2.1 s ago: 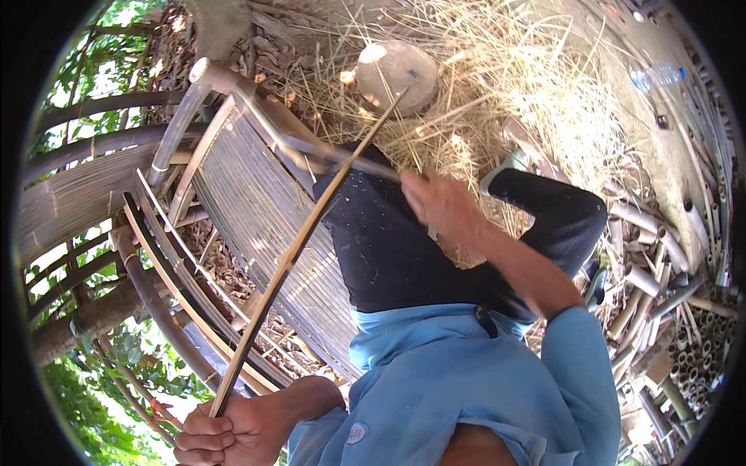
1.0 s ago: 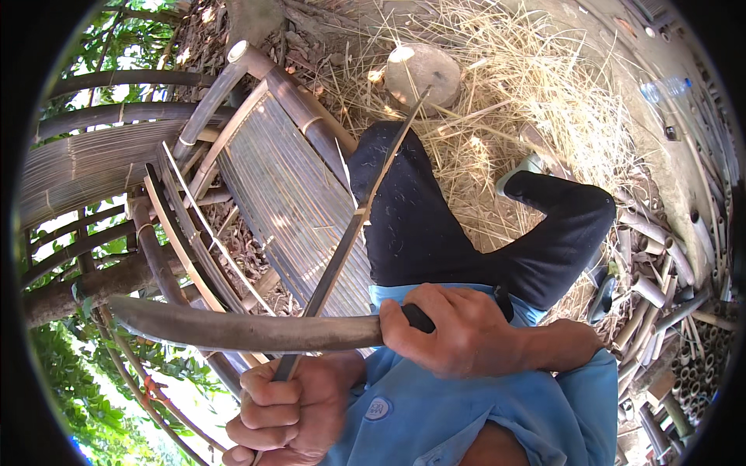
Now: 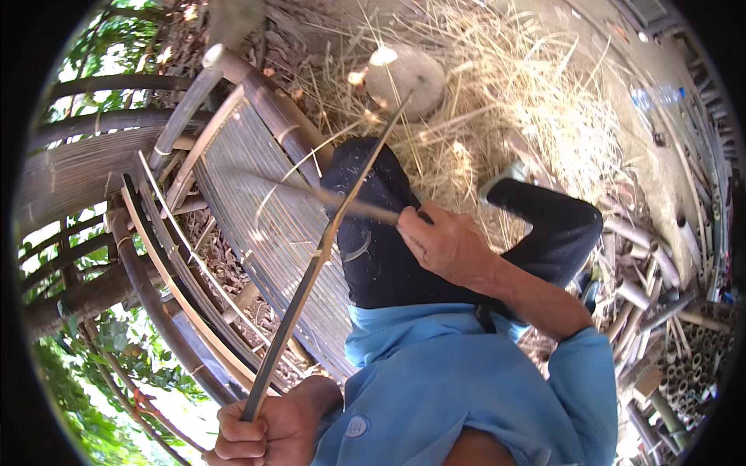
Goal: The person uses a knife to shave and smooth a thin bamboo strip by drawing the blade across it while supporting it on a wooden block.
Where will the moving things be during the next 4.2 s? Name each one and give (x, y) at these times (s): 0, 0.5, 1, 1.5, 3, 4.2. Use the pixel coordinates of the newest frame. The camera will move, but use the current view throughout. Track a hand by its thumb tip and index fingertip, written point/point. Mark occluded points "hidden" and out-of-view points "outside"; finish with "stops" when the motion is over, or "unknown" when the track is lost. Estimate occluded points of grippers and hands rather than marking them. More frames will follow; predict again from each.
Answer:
long thin bamboo strip: (319, 256) (307, 251) (323, 249) (319, 268) (316, 257) (334, 243)
long knife with black handle: (344, 203) (442, 146) (395, 155) (279, 297) (401, 131) (341, 190)
left hand: outside outside/(200, 462) outside outside outside outside
right hand: (411, 224)/(411, 213) (450, 161)/(450, 155) (434, 202)/(442, 191) (392, 331)/(379, 313) (435, 178)/(443, 167) (413, 214)/(413, 200)

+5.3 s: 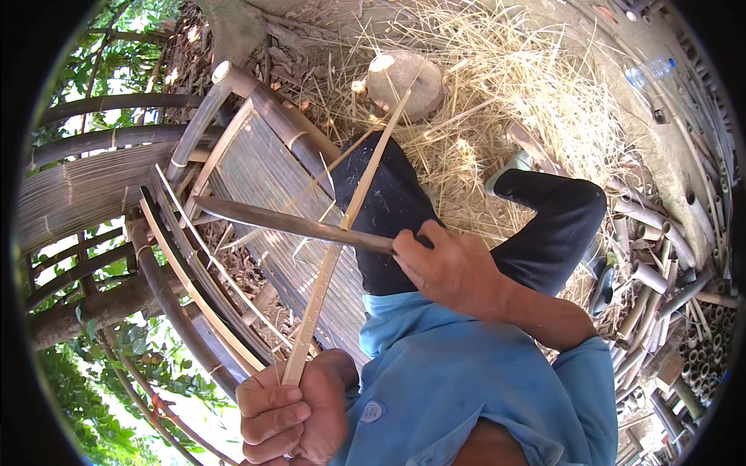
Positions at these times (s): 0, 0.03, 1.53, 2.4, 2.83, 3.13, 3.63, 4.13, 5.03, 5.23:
long thin bamboo strip: (337, 247) (336, 249) (345, 125) (381, 101) (377, 101) (375, 100) (368, 80) (360, 95) stops
long knife with black handle: (321, 231) (319, 231) (380, 111) (428, 116) (439, 118) (432, 95) (436, 108) (433, 95) (425, 88) (432, 95)
left hand: outside/(285, 461) outside/(286, 460) (123, 161)/(192, 114) (231, 46)/(256, 71) unknown
right hand: (407, 277)/(399, 257) (408, 282)/(399, 262) (415, 134)/(415, 127) (434, 125)/(443, 128) (440, 127)/(447, 127) (445, 122)/(452, 123) (429, 118)/(437, 120) (440, 121)/(447, 122) (435, 117)/(439, 118) (440, 121)/(443, 123)

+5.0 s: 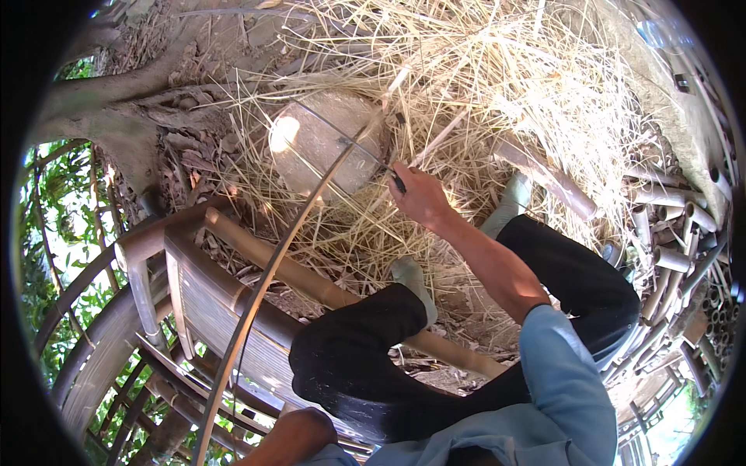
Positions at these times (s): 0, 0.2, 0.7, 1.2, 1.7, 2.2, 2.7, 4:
long thin bamboo strip: (266, 277) (261, 281) (239, 298) (226, 399) (271, 349) (308, 200) (312, 186) (314, 182)
long knife with black handle: (356, 143) (370, 140) (394, 186) (436, 136) (456, 113) (414, 111) (395, 115) (366, 111)
right hand: (384, 188)/(390, 184) (394, 180)/(399, 177) (392, 193)/(397, 181) (411, 141)/(412, 144) (413, 141)/(423, 136) (408, 162)/(423, 154) (409, 153)/(420, 134) (389, 155)/(404, 143)

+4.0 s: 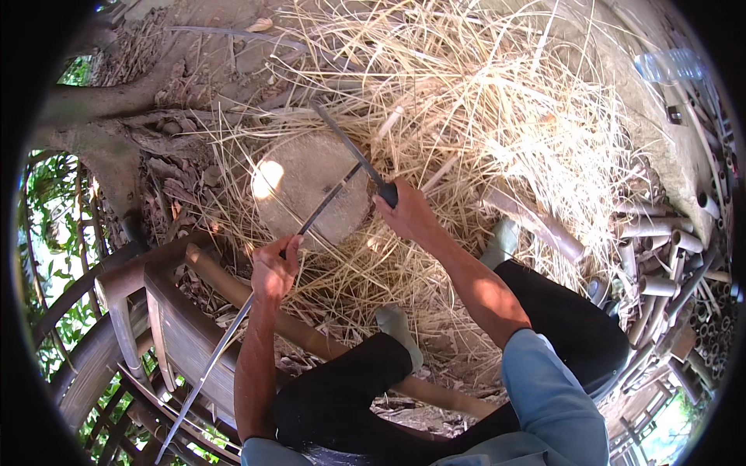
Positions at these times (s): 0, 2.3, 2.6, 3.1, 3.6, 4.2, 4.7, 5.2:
long thin bamboo strip: (303, 230) outside outside outside hidden outside outside outside
long knife with black handle: (359, 156) (346, 426) (341, 410) (338, 426) (360, 424) (366, 440) outside outside
right hand: (381, 205)/(397, 192) (384, 445)/(389, 426) (387, 434)/(390, 415) (383, 450)/(387, 428) (408, 451)/(415, 432) (396, 458)/(403, 447) outside outside

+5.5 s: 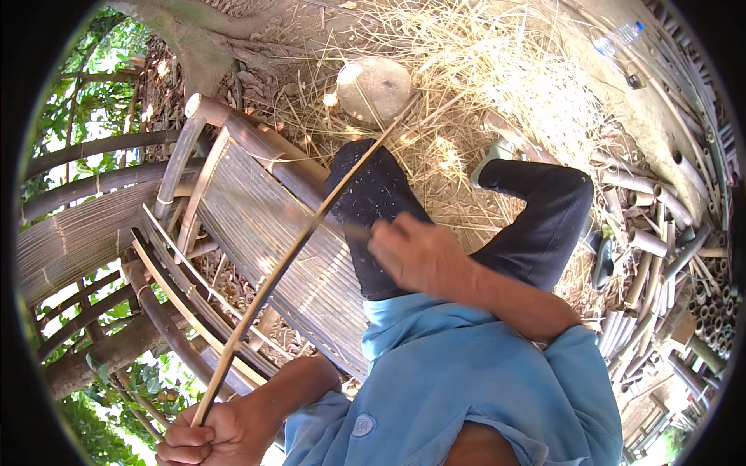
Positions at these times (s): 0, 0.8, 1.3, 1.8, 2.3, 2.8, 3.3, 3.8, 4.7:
long thin bamboo strip: (291, 253) (268, 281) (290, 283) (291, 275) (305, 256) (299, 270) (313, 252) (314, 274) (311, 199)
long knife with black handle: (321, 221) (420, 130) (288, 291) (288, 257) (450, 145) (283, 311) (427, 151) (318, 252) (433, 144)
left hand: outside outside outside outside outside outside outside outside (211, 343)/(238, 275)
right hand: (384, 243)/(390, 235) (442, 165)/(450, 157) (375, 313)/(374, 296) (387, 293)/(373, 277) (451, 166)/(453, 155) (387, 311)/(377, 293) (433, 175)/(433, 163) (402, 278)/(400, 255) (437, 163)/(443, 149)

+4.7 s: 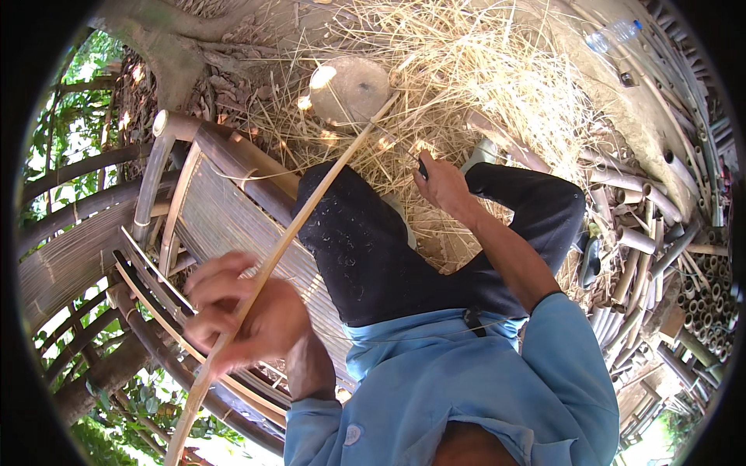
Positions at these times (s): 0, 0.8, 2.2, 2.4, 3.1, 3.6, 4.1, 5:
long thin bamboo strip: (277, 253) (283, 282) (304, 246) (303, 238) (311, 198) (311, 186) (312, 178) (302, 187)
long knife with black handle: (413, 154) (308, 219) (332, 224) (311, 205) (384, 116) (276, 261) (363, 129) (295, 213)
left hand: (203, 406)/(215, 341) outside outside outside outside/(191, 413) outside/(219, 374) (204, 456)/(203, 370) (182, 429)/(211, 383)
right hand: (417, 175)/(424, 159) (373, 247)/(379, 231) (374, 231)/(366, 218) (373, 212)/(375, 201) (407, 137)/(408, 128) (375, 225)/(379, 215) (394, 159)/(394, 148) (364, 219)/(368, 203)

